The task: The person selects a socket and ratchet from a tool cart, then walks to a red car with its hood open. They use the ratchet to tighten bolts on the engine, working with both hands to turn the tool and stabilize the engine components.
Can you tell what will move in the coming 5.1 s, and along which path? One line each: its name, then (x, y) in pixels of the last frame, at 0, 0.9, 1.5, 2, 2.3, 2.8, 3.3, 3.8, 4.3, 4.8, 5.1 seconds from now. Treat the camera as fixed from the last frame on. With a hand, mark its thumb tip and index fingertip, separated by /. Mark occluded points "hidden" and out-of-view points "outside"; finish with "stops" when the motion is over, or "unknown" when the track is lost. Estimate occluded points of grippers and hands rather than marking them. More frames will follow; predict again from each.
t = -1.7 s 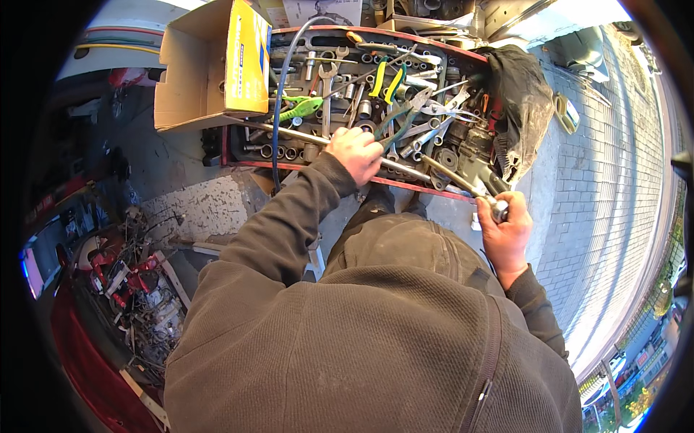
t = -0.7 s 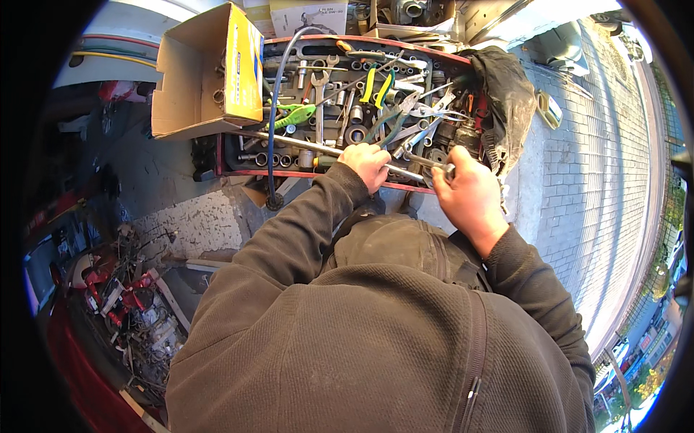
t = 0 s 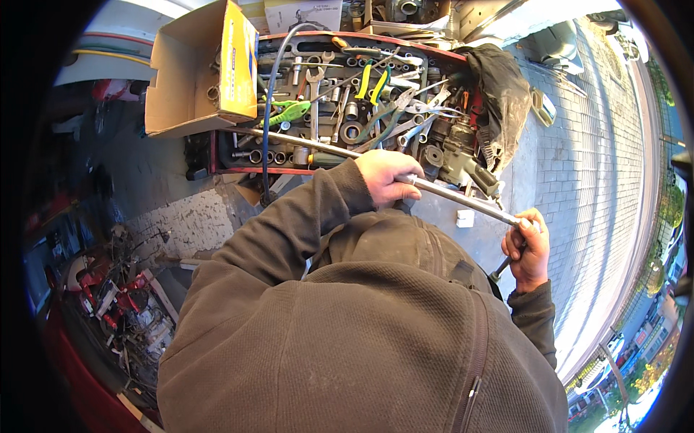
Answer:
ratchet with long extension bar: (477, 205) (519, 228) (481, 239) (486, 233) (472, 221) (455, 203) (450, 205) (436, 198) (447, 199) (442, 204) (446, 195)
black rubber mount with metal flange: (433, 159) (433, 159) (421, 156) (409, 153) (396, 165) (349, 166) (302, 157) (197, 124) (203, 108) (207, 96) (210, 90)
left hand: (412, 196)/(420, 178) (450, 113)/(449, 118) (440, 168)/(425, 153) (387, 133)/(417, 158) (364, 144)/(407, 163) (309, 156)/(361, 163) (322, 174)/(297, 120) (217, 125)/(182, 102) (210, 82)/(193, 73) (217, 65)/(200, 56) (435, 215)/(437, 180)
right hand: (525, 220)/(521, 222) (541, 262)/(543, 261) (500, 258)/(503, 260) (509, 251)/(513, 252) (503, 238)/(507, 237) (493, 218)/(499, 216) (486, 217)/(491, 215) (475, 208)/(481, 206) (480, 211)/(485, 208) (470, 218)/(476, 214) (433, 203)/(441, 193)

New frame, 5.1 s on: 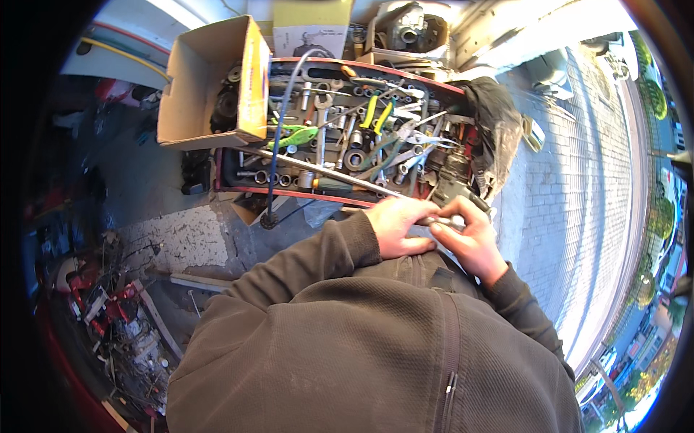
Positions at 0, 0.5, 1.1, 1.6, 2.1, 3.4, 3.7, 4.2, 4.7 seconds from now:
ratchet with long extension bar: (445, 221) (388, 217) (383, 222) (385, 224) (390, 214) (405, 209) (427, 229) (484, 260) (479, 265)
dark dirty rag: (496, 128) (493, 120) (538, 85) (474, 39) (428, 54) stops
pneumatic impact wrench: (453, 184) (453, 184) (453, 184) (453, 184) (453, 191) (479, 219) (488, 217) stops
left hand: (434, 239)/(436, 207) (390, 238)/(386, 231) (386, 240)/(378, 239) (388, 243)/(379, 243) (392, 232)/(385, 233) (405, 228)/(401, 226) (414, 244)/(408, 241) (468, 237)/(469, 224) (424, 156)/(424, 148)
right hand: (432, 228)/(439, 219) (486, 164)/(499, 145) (575, 87)/(575, 80) (510, 52)/(517, 42) (473, 212)/(476, 196) (472, 248)/(472, 239) (484, 241)/(495, 219) (488, 267)/(499, 261) (504, 282)/(512, 281)

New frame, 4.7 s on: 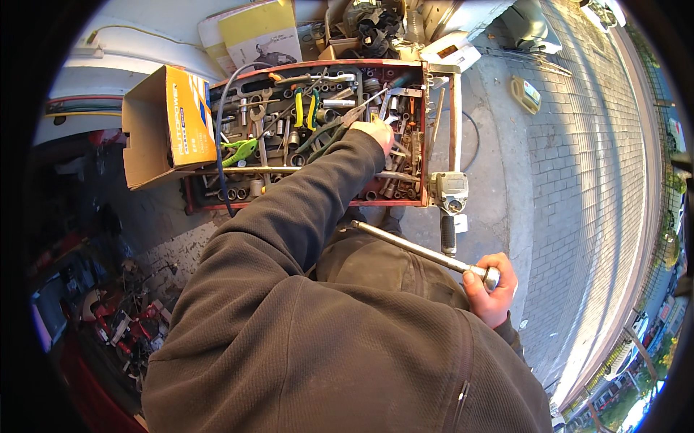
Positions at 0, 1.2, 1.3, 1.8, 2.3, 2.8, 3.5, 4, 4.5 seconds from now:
ratchet with long extension bar: (434, 255) (427, 255) (425, 252) (416, 249) (419, 247) (414, 245) (415, 244) (421, 247) (423, 248)
yellow and green handled pliers: (306, 107) (306, 107) (306, 107) (306, 107) (306, 107) (306, 107) (364, 131) stops
long dark green-handled pliers: (327, 133) (327, 133) (327, 133) (354, 132) (385, 138) stops
silver L-shaped socket wrench: (363, 148) (363, 148) (363, 148) (363, 148) (364, 164) (329, 177) stops
left hand: (377, 140)/(379, 131) (341, 120)/(337, 107) (302, 141)/(302, 129) (355, 167)/(336, 146) (372, 164)/(364, 147) (321, 134)/(298, 116) (355, 138)/(352, 131) (324, 149)/(326, 141) (387, 134)/(391, 120)
right hand: (466, 273)/(479, 271) (458, 271)/(470, 272) (458, 268)/(469, 269) (450, 262)/(462, 264) (453, 260)/(465, 262) (449, 257)/(462, 259) (449, 257)/(463, 259) (452, 259)/(465, 263) (454, 262)/(467, 266)

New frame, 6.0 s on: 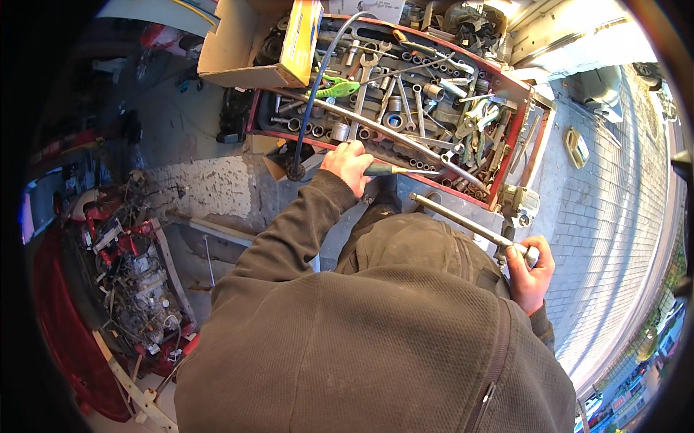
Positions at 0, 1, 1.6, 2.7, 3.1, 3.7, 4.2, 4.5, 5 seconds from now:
ratchet with long extension bar: (479, 228) (472, 231) (472, 229) (440, 207) (423, 232) (411, 263) (364, 273) (328, 275) (331, 270)
black rubber mount with metal flange: (271, 49) (271, 49) (271, 49) (187, 129) (230, 258) (268, 274) (296, 254) (310, 257) (323, 260)
open yellow cardboard box: (260, 41) (260, 41) (260, 41) (186, 105) (217, 244) (256, 280) (259, 265) (264, 269) (275, 268)
green and yellow screwdriver: (385, 169) (417, 159) stops
left hand: (367, 180)/(372, 163) (366, 145)/(364, 137) (295, 97)/(289, 98) (188, 166)/(196, 159) (243, 278)/(244, 273) (287, 296)/(278, 286) (302, 267)/(298, 261) (317, 270)/(315, 270) (330, 272)/(332, 272)
right hand: (510, 248)/(519, 252) (503, 249)/(511, 252) (502, 246)/(512, 249) (479, 227)/(488, 227) (465, 241)/(474, 239) (449, 270)/(457, 266) (382, 279)/(393, 279) (334, 277)/(344, 275) (332, 273)/(337, 267)

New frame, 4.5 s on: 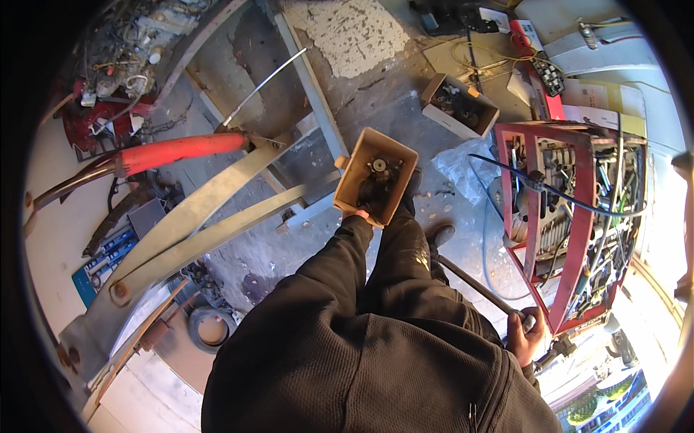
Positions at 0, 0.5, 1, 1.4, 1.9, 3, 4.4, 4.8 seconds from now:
ratchet with long extension bar: (490, 296) (473, 281) (473, 283) (507, 299) (561, 328) (585, 295) stops
black rubber mount with metal flange: (373, 193) (356, 194) hidden hidden hidden hidden hidden hidden
open yellow cardboard box: (375, 178) (355, 174) (371, 176) (371, 176) hidden hidden hidden hidden
long steel bar: (618, 184) (618, 184) (618, 184) (618, 184) (618, 184) (611, 219) stops
left hand: (363, 208)/(355, 203) (350, 211)/(348, 211) (356, 235)/(351, 233) (402, 182)/(401, 173) (559, 178)/(562, 164) (597, 114)/(610, 111) (598, 153)/(600, 135) (604, 151)/(609, 142)
right hand: (514, 314)/(521, 321) (488, 294)/(499, 296) (487, 299)/(498, 303) (515, 322)/(520, 326) (558, 350)/(557, 354) (582, 323)/(580, 330) (580, 321)/(576, 328) (578, 324)/(574, 332)

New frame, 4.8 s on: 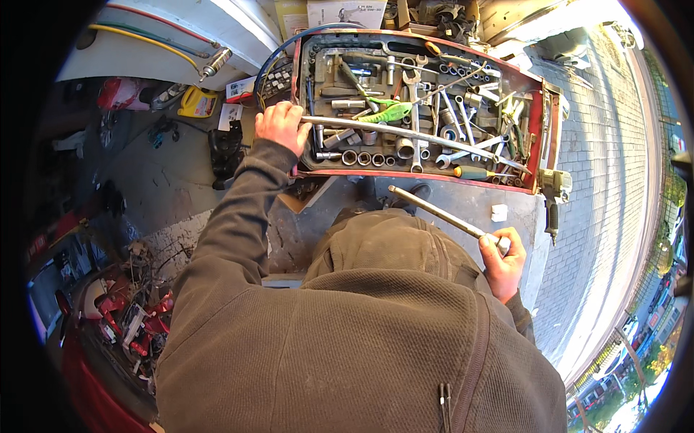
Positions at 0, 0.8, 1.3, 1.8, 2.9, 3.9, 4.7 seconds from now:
ratchet with long extension bar: (455, 221) (462, 222) (472, 229) (480, 225) (489, 226) (475, 219) hidden
bright green-handled hose clamp pliers: (388, 113) (388, 113) (388, 113) (388, 113) (388, 113) (310, 108) (299, 115)
left hand: (314, 125)/(302, 116) (392, 174)/(390, 159) (436, 147)/(435, 134) (432, 160)/(438, 138) (445, 135)/(447, 115) (312, 114)/(294, 111) (367, 111)/(362, 92)
right hand: (481, 238)/(490, 243) (488, 239)/(495, 243) (494, 246)/(502, 252) (502, 243)/(508, 250) (509, 242)/(515, 249) (499, 234)/(507, 239) unknown

